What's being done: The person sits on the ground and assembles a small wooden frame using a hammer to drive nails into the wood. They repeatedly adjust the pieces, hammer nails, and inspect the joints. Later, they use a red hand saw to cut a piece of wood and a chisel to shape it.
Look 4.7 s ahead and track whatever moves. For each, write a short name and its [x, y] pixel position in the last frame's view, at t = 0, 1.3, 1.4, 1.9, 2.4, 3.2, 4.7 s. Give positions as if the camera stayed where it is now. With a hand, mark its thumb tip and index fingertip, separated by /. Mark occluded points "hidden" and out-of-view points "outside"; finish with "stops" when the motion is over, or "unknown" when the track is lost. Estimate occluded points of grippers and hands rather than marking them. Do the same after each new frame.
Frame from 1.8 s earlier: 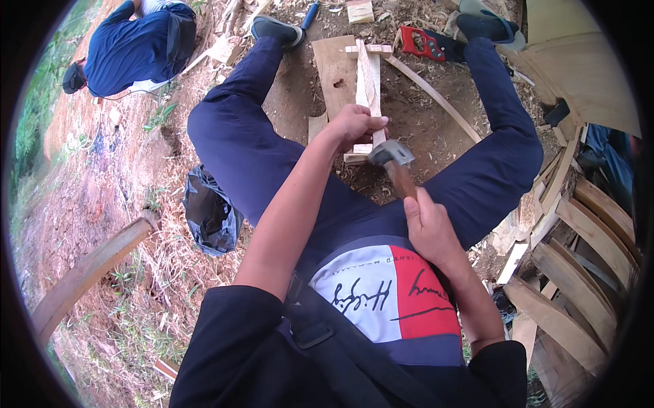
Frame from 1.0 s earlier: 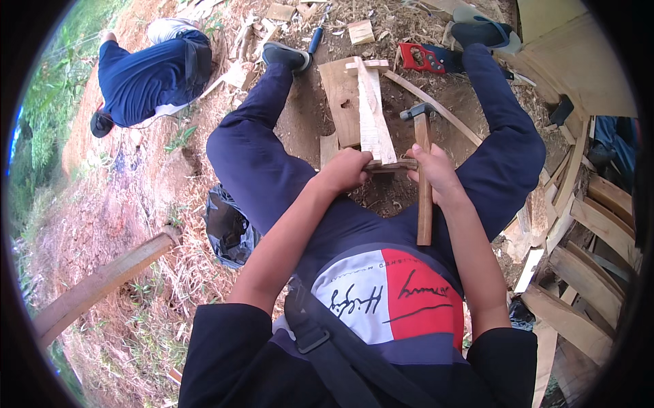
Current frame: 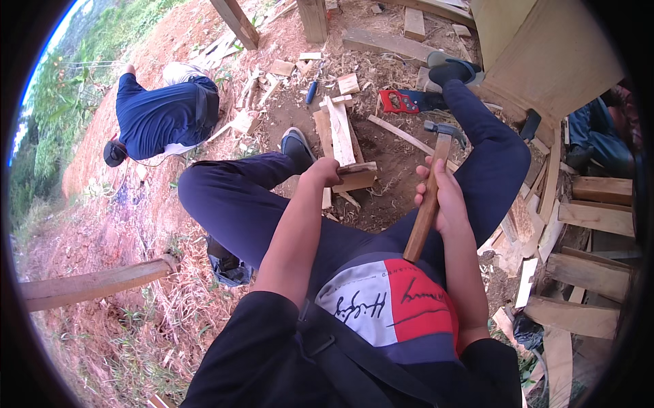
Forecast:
claw hammer with wooden handle: [436, 173] [382, 184] [386, 164] [372, 160] [400, 135] [422, 118] [371, 156]
small wooden frame: [343, 143] [345, 141] [342, 140] [343, 136] [344, 137] [331, 137] [325, 138]
left hand: [342, 184]/[336, 174] [329, 116]/[346, 126] [328, 116]/[346, 121] [341, 112]/[350, 120] [337, 112]/[346, 120] [325, 108]/[337, 115] [315, 118]/[328, 122]
right hand: [441, 160]/[429, 161] [388, 199]/[386, 193] [382, 189]/[388, 178] [373, 193]/[385, 177] [395, 171]/[403, 168] [390, 165]/[400, 165] [388, 171]/[395, 179]

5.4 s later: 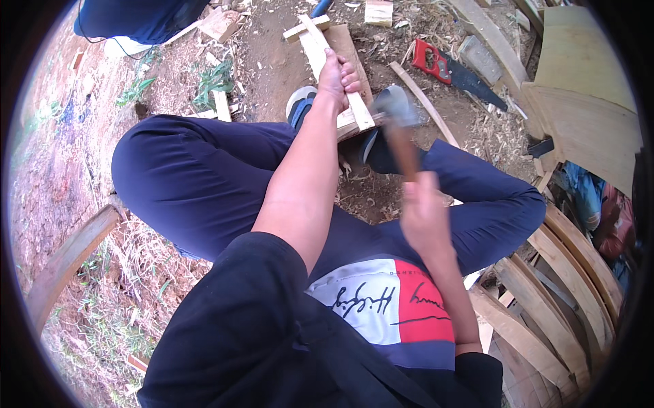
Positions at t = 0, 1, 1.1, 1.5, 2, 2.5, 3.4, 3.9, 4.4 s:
claw hammer with wooden handle: [403, 148] [534, 133] [491, 149] [470, 160] [391, 149] [432, 121] [441, 174] [428, 160] [430, 167]
left hand: [324, 50]/[341, 61] [326, 50]/[341, 61] [326, 50]/[341, 61] [325, 50]/[340, 62] [330, 51]/[343, 63] [322, 47]/[337, 62] [330, 41]/[310, 35] [342, 56]/[318, 39] [328, 28]/[316, 28]
right hand: [422, 190]/[424, 185] [501, 208]/[473, 185] [445, 195]/[441, 186] [436, 205]/[436, 193] [411, 175]/[417, 181] [435, 172]/[431, 176] [435, 175]/[430, 177] [421, 171]/[418, 173] [424, 174]/[420, 176]

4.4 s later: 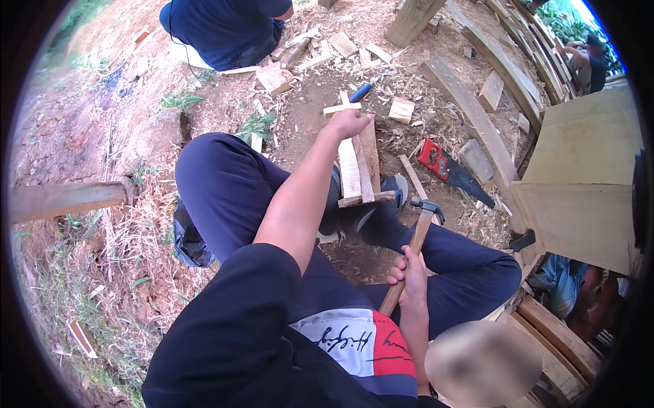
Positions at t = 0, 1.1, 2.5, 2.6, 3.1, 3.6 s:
claw hammer with wooden handle: [416, 243] [414, 247] [398, 235] [399, 234] [402, 237] [402, 242]
left hand: [366, 117]/[357, 114] [195, 227]/[195, 220] [229, 214]/[228, 218] [223, 212]/[224, 217] [193, 216]/[196, 218] [190, 223]/[194, 226]
right hand: [409, 248]/[406, 249] [414, 247]/[408, 249] [398, 240]/[393, 242] [399, 240]/[394, 242] stops

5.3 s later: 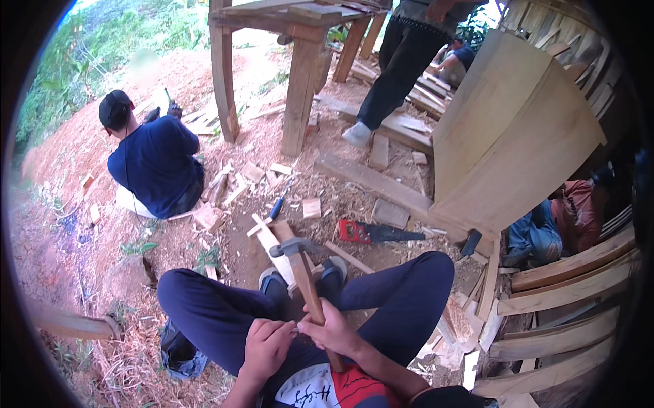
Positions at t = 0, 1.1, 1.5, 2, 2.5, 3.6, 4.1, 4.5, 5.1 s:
claw hammer with wooden handle: [307, 288] [394, 276] [401, 279] [380, 272] [311, 264] [327, 268] [325, 279] [317, 278] [252, 324]
small wooden frame: [276, 250] [285, 256] [315, 258] [330, 265] [326, 284] [326, 277] [331, 284] [340, 284] [333, 282]
left hand: [292, 339]/[293, 328] [303, 299]/[300, 294] [345, 284]/[343, 282] [374, 297]/[372, 290] [367, 318]/[364, 318] [293, 269]/[291, 271] [302, 269]/[299, 272] [294, 272]/[293, 273] [294, 269]/[291, 271]
right hand: [300, 323]/[305, 310] [387, 287]/[383, 285] [393, 291]/[390, 286] [373, 287]/[370, 285] [314, 282]/[318, 277] [331, 286]/[336, 282] [328, 295]/[332, 292] [317, 289]/[322, 281] [311, 290]/[315, 283]

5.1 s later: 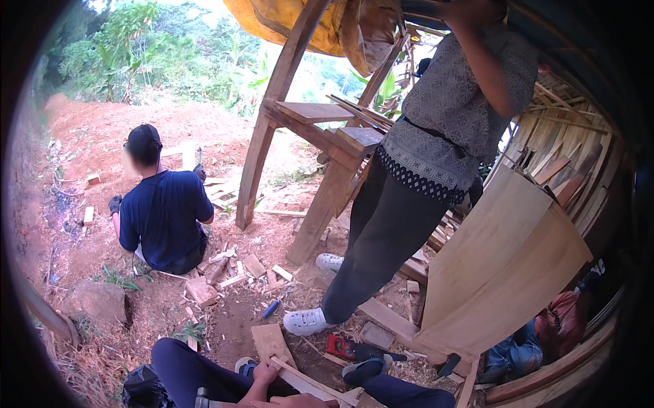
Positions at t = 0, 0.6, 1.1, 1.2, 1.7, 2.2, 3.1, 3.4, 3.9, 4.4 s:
claw hammer with wooden handle: [227, 404] [316, 377] [309, 382] [306, 381] [303, 380] stops
right hand: [293, 390]/[296, 385] [321, 392]/[327, 386] [314, 398]/[318, 389] [313, 398]/[318, 391] [308, 397]/[312, 389] stops

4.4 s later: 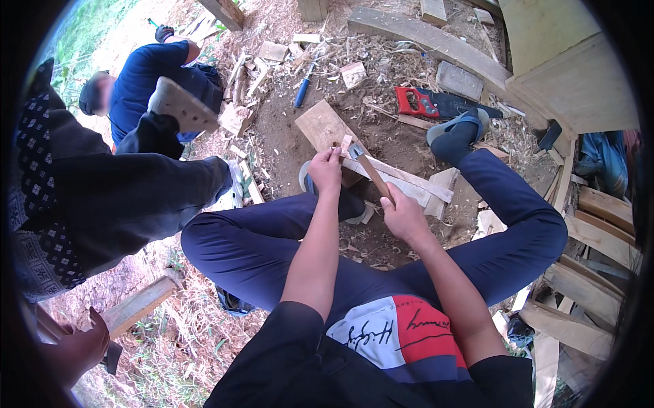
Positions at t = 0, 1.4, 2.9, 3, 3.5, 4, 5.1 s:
claw hammer with wooden handle: [372, 173] [353, 158] [352, 163] [357, 169] [377, 141] [374, 142] [382, 141]
small wooden frame: [401, 184] [400, 180] [399, 182] [396, 180] [385, 172] [388, 173] [391, 176]
left hand: [338, 148]/[335, 151] [342, 153]/[341, 154] [345, 155]/[343, 155] [344, 155]/[342, 156] [344, 151]/[340, 152] [346, 152]/[340, 151] [376, 154]/[384, 162]
right hand: [386, 199]/[390, 184] [368, 186]/[370, 167] [368, 191]/[369, 173] [371, 188]/[373, 173] [381, 165]/[395, 161] [381, 165]/[394, 161] [384, 160]/[394, 154]

